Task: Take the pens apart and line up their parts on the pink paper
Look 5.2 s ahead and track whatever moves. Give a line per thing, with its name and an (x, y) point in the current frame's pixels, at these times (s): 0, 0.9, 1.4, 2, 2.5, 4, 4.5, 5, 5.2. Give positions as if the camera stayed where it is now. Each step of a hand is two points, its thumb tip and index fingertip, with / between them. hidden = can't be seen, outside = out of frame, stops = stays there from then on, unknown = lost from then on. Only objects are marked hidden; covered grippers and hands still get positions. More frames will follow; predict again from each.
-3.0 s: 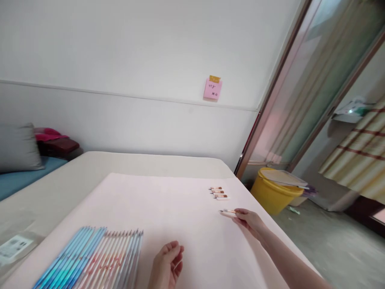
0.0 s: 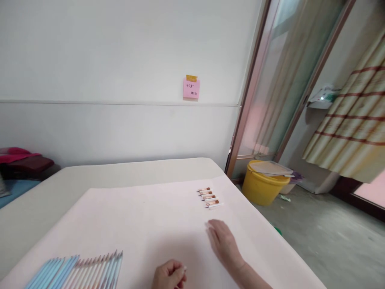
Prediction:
left hand: (188, 258)/(186, 266) (204, 203)/(207, 206) (205, 203)/(207, 206) (204, 202)/(207, 204) (202, 204)/(206, 203) unknown
right hand: (211, 230)/(208, 224) (219, 212)/(216, 202) (218, 212)/(216, 201) (219, 212)/(215, 202) (219, 212)/(216, 201) (221, 211)/(218, 213) (215, 212)/(212, 209) (199, 222)/(200, 229) (167, 256)/(169, 252)

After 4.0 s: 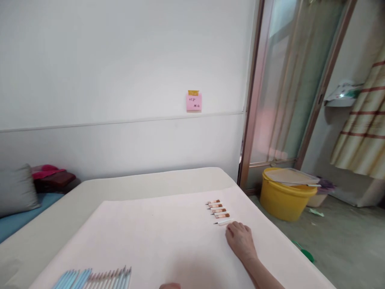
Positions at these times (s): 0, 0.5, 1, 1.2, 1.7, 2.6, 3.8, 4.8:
pale grey-blue pen: (129, 279) (129, 279) (129, 279) (129, 279) (129, 279) (143, 284) outside outside
right hand: (231, 228)/(228, 229) (224, 229)/(221, 225) (206, 240)/(209, 247) (172, 277)/(175, 272) outside outside outside outside

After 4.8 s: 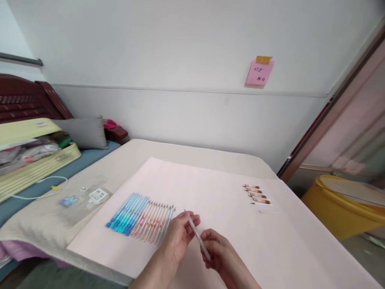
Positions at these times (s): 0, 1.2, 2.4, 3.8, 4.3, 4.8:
pale grey-blue pen: (197, 235) (205, 231) (207, 231) (209, 230) (209, 232) (207, 233)
left hand: (190, 213)/(192, 213) (203, 220)/(201, 226) (203, 219)/(203, 222) (203, 219)/(206, 219) (204, 220)/(206, 224) (203, 220)/(205, 223)
right hand: (204, 242)/(203, 240) (206, 234)/(210, 250) (207, 235)/(210, 251) (209, 233)/(209, 247) (210, 235)/(210, 248) (209, 237)/(209, 250)

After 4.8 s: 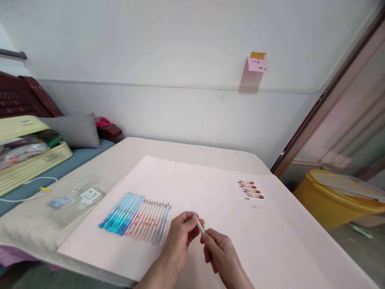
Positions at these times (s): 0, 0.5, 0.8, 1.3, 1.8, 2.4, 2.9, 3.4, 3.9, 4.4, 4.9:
pale grey-blue pen: (202, 230) (206, 241) (204, 239) (205, 237) (205, 237) (206, 236) (205, 238) (198, 228) (198, 228) (201, 227) (203, 229)
left hand: (197, 217)/(200, 219) (194, 214)/(194, 221) (196, 215)/(196, 223) (196, 217)/(197, 222) (200, 219)/(201, 222) (200, 220)/(199, 223) (190, 211)/(190, 216) (181, 203)/(180, 206) (179, 203)/(176, 204) (184, 207)/(183, 208) (199, 221)/(199, 222)
right hand: (204, 233)/(203, 246) (209, 225)/(197, 237) (204, 230)/(199, 241) (205, 233)/(202, 243) (206, 232)/(204, 242) (206, 231)/(203, 241) (212, 223)/(200, 234) (205, 234)/(202, 242) (206, 235)/(204, 244) (207, 231)/(205, 240) (207, 232)/(208, 241)

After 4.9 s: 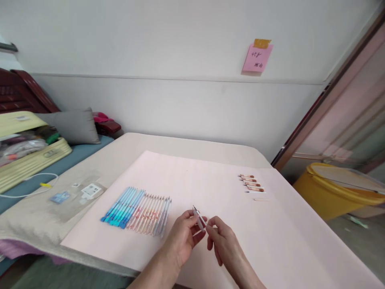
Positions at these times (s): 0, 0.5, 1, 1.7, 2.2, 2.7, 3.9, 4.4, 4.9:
pale grey-blue pen: (203, 222) (202, 224) (201, 226) (208, 235) (210, 239) (212, 237) (200, 220) stops
left hand: (199, 214)/(199, 215) (200, 216)/(201, 218) (192, 209)/(189, 210) (207, 226)/(205, 225) (211, 228)/(211, 226) (212, 230)/(212, 226) (201, 217)/(200, 219) (202, 216)/(200, 219) (203, 217)/(202, 221)
right hand: (207, 224)/(208, 233) (203, 222)/(205, 232) (208, 228)/(202, 226) (211, 220)/(209, 218) (207, 222)/(204, 221) (209, 221)/(206, 219) (204, 220)/(200, 217) (205, 221)/(202, 216) (207, 221)/(204, 216)

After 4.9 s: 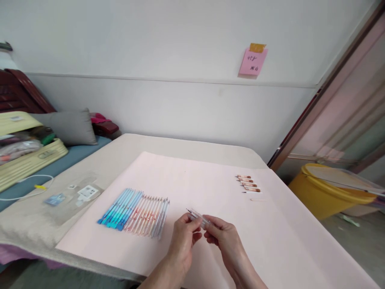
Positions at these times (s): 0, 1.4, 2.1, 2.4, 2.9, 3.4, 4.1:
pale grey-blue pen: (199, 219) (200, 216) (269, 212) (265, 202) (262, 203) (262, 202) (256, 199)
left hand: (201, 218)/(200, 221) (202, 216)/(201, 217) (199, 214)/(196, 213) (202, 215)/(198, 213) (205, 218)/(200, 216) (203, 216)/(199, 214) (202, 214)/(198, 212)
right hand: (204, 221)/(202, 217) (205, 220)/(203, 216) (277, 216)/(274, 212) (271, 205)/(271, 203) (270, 204)/(265, 200) (274, 209)/(271, 199) (261, 203)/(255, 196)

